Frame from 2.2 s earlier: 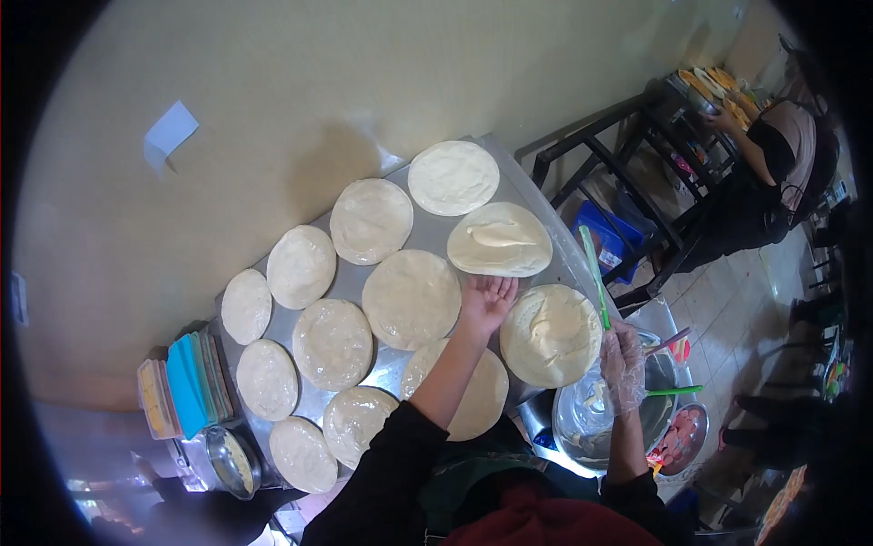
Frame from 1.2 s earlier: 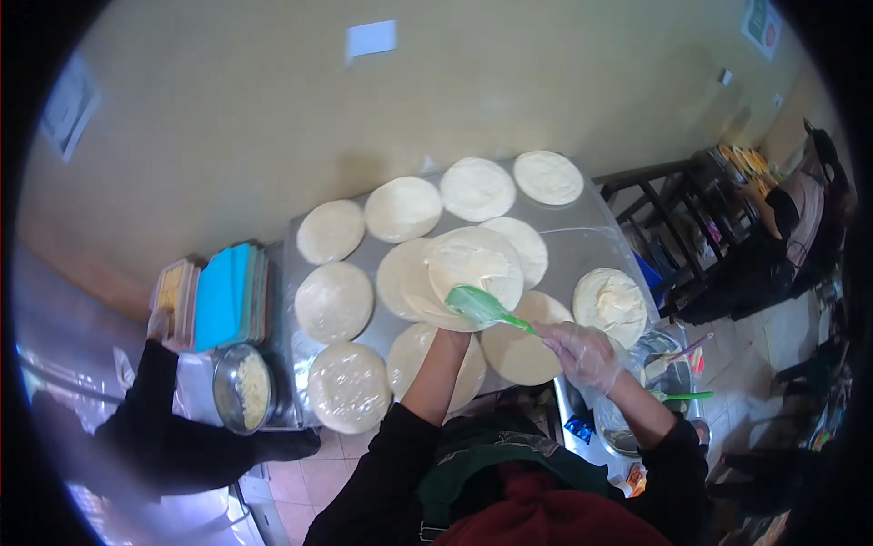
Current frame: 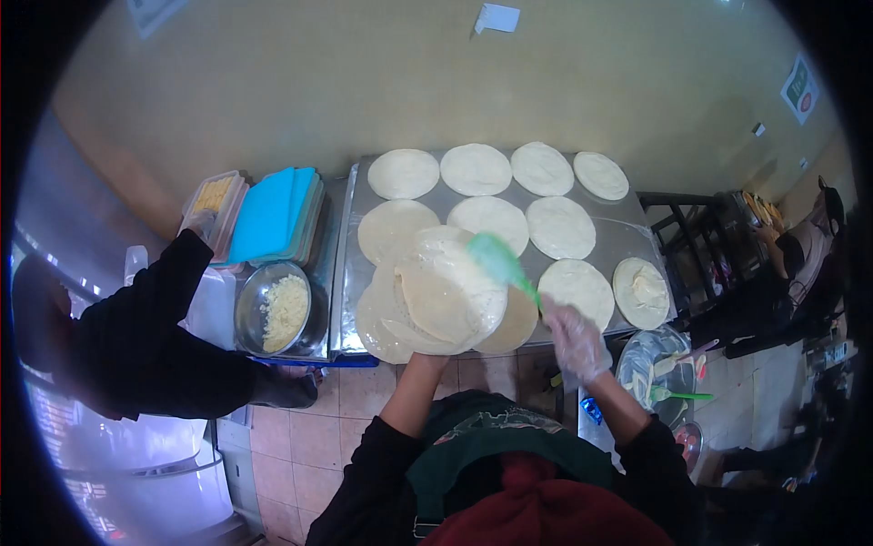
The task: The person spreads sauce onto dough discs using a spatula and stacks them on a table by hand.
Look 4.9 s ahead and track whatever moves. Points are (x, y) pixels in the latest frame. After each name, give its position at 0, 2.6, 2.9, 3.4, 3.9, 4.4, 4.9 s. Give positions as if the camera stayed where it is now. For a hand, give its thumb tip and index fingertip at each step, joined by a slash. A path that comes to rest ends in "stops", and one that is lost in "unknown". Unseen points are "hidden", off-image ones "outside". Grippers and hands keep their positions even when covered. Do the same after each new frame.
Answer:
green spatula: (511, 273) (649, 309) (662, 329) (630, 265) (587, 293) (557, 325) (533, 340)
dough disc with sauce: (439, 291) hidden hidden hidden (536, 277) (523, 304) (513, 317)
right hand: (554, 317)/(548, 293) (650, 351)/(658, 332) (664, 375)/(668, 360) (639, 317)/(644, 296) (621, 340)/(621, 320) (606, 353)/(600, 339) (592, 376)/(576, 352)

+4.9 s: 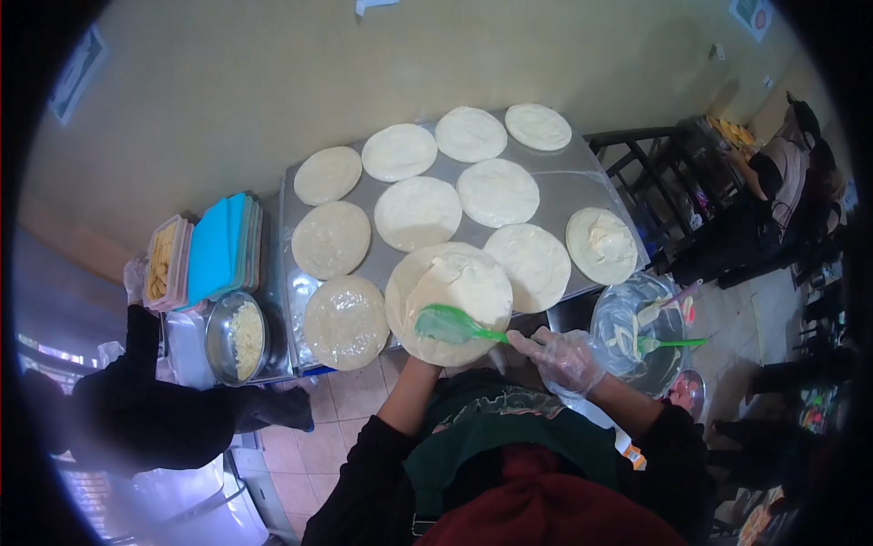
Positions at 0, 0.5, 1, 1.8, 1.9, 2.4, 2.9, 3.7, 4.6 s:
green spatula: (464, 329) (489, 268) (486, 326) (481, 292) (486, 266) (488, 257) (498, 243) (525, 249) (555, 310)
dough disc with sauce: (449, 303) (442, 306) (427, 307) (426, 311) (430, 313) (440, 314) (450, 315) hidden hidden
left hand: (451, 301)/(452, 271) (425, 295)/(442, 271) (424, 297)/(438, 274) (422, 314)/(435, 288) (418, 313)/(431, 287) unknown
right hand: (540, 357)/(514, 335) (547, 301)/(541, 287) (550, 354)/(536, 339) (540, 331)/(523, 312) (541, 311)/(527, 293) (545, 299)/(532, 280) (554, 282)/(537, 263) (577, 303)/(566, 279) (575, 368)/(579, 349)

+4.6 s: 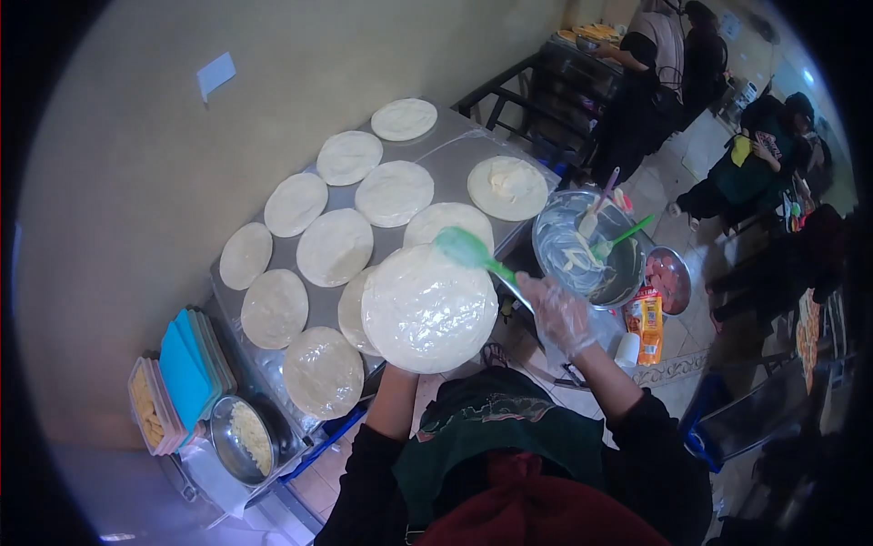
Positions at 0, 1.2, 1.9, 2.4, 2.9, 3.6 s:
green spatula: (483, 259) (592, 188) (585, 190) (596, 191) (592, 193) (557, 165)
right hand: (530, 298)/(524, 281) (613, 223)/(612, 211) (604, 224)/(604, 214) (614, 225)/(614, 217) (612, 225)/(609, 219) (582, 187)/(576, 181)

